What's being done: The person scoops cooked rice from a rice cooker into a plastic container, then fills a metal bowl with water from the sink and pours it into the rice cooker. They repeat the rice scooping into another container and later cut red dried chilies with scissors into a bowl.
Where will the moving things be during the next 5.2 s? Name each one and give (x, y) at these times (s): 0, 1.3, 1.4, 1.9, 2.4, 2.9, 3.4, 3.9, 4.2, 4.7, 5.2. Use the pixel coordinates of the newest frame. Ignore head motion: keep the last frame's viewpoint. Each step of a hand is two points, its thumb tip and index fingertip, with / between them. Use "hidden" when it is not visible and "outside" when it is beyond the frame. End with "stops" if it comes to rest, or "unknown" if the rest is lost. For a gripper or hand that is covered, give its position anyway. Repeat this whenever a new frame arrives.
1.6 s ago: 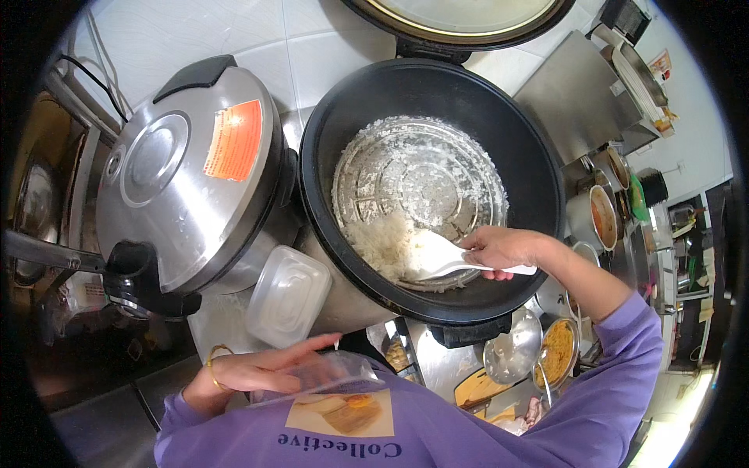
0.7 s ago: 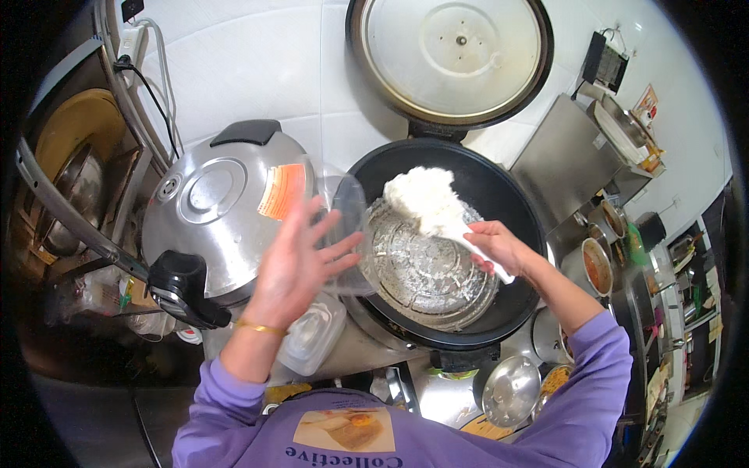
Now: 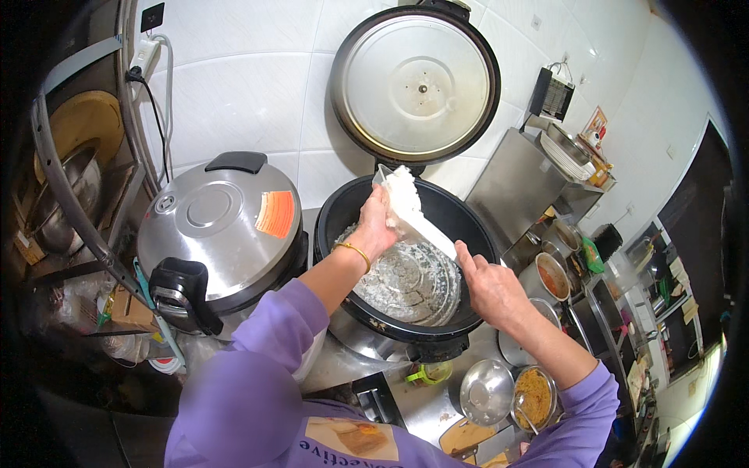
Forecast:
white slotted rice paddle: (426, 229) (432, 222) (443, 206) (447, 194) (428, 248) (410, 276) (406, 309) (437, 275) (422, 282) (443, 254) (424, 243)
clear plastic container: (396, 201) (393, 215) (393, 216) (379, 200) (291, 211) (256, 273) (255, 280) (255, 285) (257, 290) (246, 303) (250, 312)
left hand: (376, 186)/(403, 181) (374, 189)/(403, 193) (376, 190)/(405, 193) (354, 181)/(381, 174) (254, 200)/(283, 184) (232, 258)/(257, 247) (232, 268)/(260, 259) (230, 267)/(263, 257) (229, 270)/(265, 258) (217, 284)/(256, 269) (216, 294)/(259, 276)
right hand: (477, 281)/(460, 246) (487, 263)/(465, 230) (495, 252)/(477, 214) (488, 240)/(476, 199) (456, 257)/(455, 258) (444, 287)/(428, 271) (439, 308)/(435, 310) (454, 268)/(462, 274) (444, 281)/(446, 286) (460, 260)/(463, 268) (445, 252)/(447, 253)

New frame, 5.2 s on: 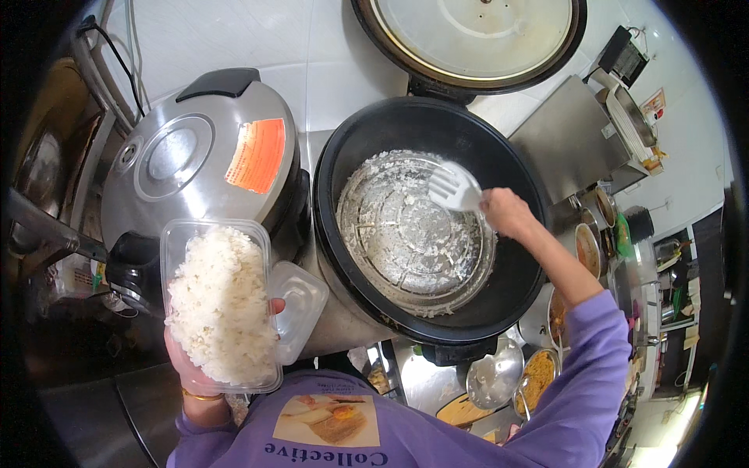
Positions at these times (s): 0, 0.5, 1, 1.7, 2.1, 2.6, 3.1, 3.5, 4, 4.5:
white slotted rice paddle: (461, 191) (424, 190) (417, 193) (428, 254) (405, 259) (394, 254) (416, 195) (359, 214) (354, 99) (266, 131)
clear plastic container: (221, 305) (228, 305) (235, 305) (223, 309) (217, 309) (221, 307) (261, 286) (301, 231) (150, 153) (145, 166)
right hand: (486, 208)/(487, 208) (457, 216)/(455, 210) (448, 228)/(447, 220) (459, 259)/(460, 266) (429, 266)/(424, 265) (422, 260)/(417, 256) (450, 221)/(434, 220) (433, 289)/(415, 227) (408, 189)/(384, 131) (269, 164)/(291, 136)

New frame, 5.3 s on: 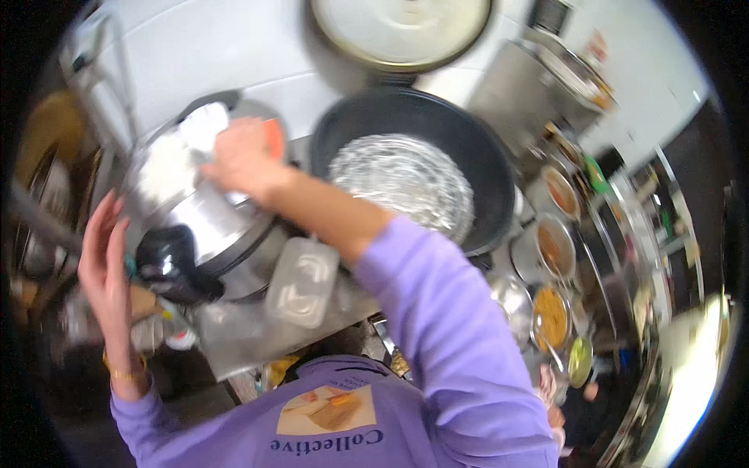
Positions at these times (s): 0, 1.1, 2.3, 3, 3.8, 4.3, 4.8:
left hand: (113, 227)/(110, 194) (434, 331)/(426, 339) outside outside outside outside outside
right hand: (211, 169)/(235, 152) (464, 371)/(481, 358) outside outside outside outside outside

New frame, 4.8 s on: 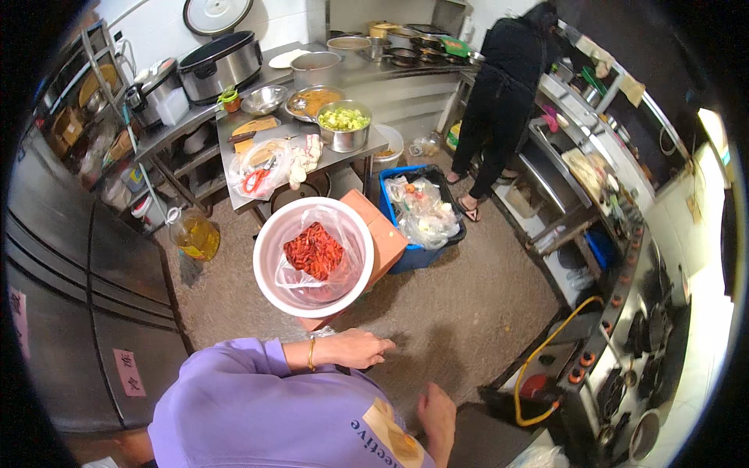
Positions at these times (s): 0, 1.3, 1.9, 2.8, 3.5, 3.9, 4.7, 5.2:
shiny metal bowl: (264, 99) (264, 99) (264, 99) (271, 94) (326, 140) (323, 145) (428, 126) (487, 118)
left hand: (380, 361)/(390, 348) (268, 133)/(273, 133) (261, 115)/(262, 118) (275, 118)/(277, 120) (332, 181)/(327, 175) (313, 190)/(306, 187) (407, 145)/(403, 144) (473, 128)/(469, 129)
right hand: (422, 399)/(428, 389) (404, 184)/(395, 168) (387, 165)/(375, 143) (384, 163)/(377, 144) (377, 159)/(365, 143) (462, 203)/(465, 196) (558, 194)/(560, 188) (568, 189)/(569, 181)

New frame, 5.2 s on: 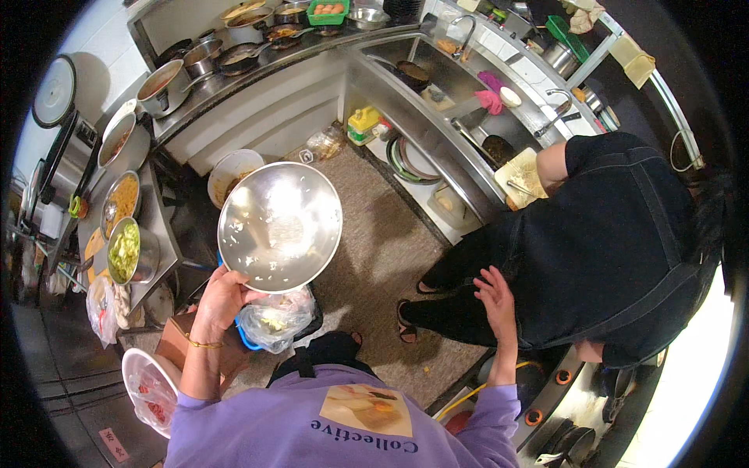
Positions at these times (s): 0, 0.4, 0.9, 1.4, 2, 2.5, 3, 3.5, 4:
shiny metal bowl: (280, 227) (319, 152) (381, 52) (426, 35) (432, 35) (429, 41) (426, 47) (424, 51) (421, 52)
left hand: (245, 273)/(253, 256) (281, 189)/(290, 182) (355, 61)/(361, 65) (409, 39)/(412, 42) (420, 37)/(419, 40) (416, 43)/(416, 45) (413, 52)/(412, 54) (411, 56)/(409, 58) (409, 56)/(406, 58)
right hand: (483, 289)/(491, 266) (471, 285)/(475, 266) (447, 154)/(449, 145) (448, 81)/(458, 74) (455, 56)/(450, 61) (448, 58)/(450, 60) stops

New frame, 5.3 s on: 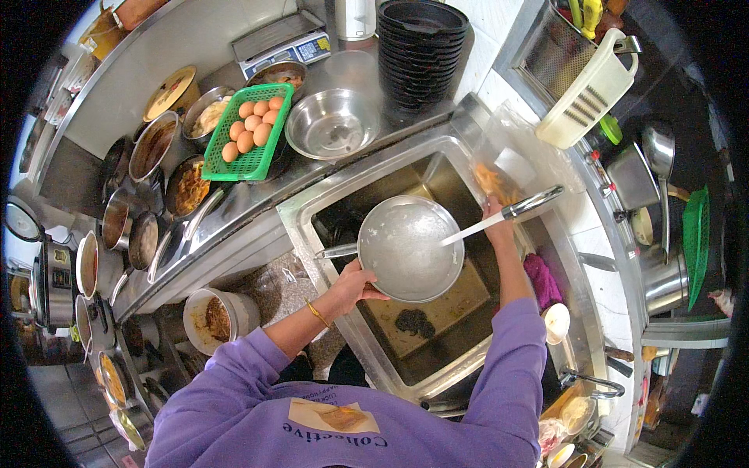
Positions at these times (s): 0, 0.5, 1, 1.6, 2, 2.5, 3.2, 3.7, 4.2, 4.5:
shiny metal bowl: (411, 248) (410, 248) (410, 249) (377, 248) (199, 268) (80, 323) (49, 328) (34, 319) (36, 310) (33, 311)
left hand: (375, 277)/(380, 258) (374, 277)/(378, 258) (375, 276)/(380, 260) (340, 281)/(350, 266) (187, 308)/(203, 288) (86, 351)/(92, 343) (56, 354)/(60, 349) (36, 333)/(38, 330) (44, 317)/(40, 321) (35, 317)/(37, 320)
right hand: (487, 203)/(490, 198) (488, 205)/(490, 199) (500, 210)/(503, 210) (509, 258)/(518, 242) (446, 263)/(459, 239) (288, 251)/(286, 219) (162, 197)/(172, 176) (139, 249)/(140, 225) (142, 267)/(148, 243) (139, 270)/(144, 245)

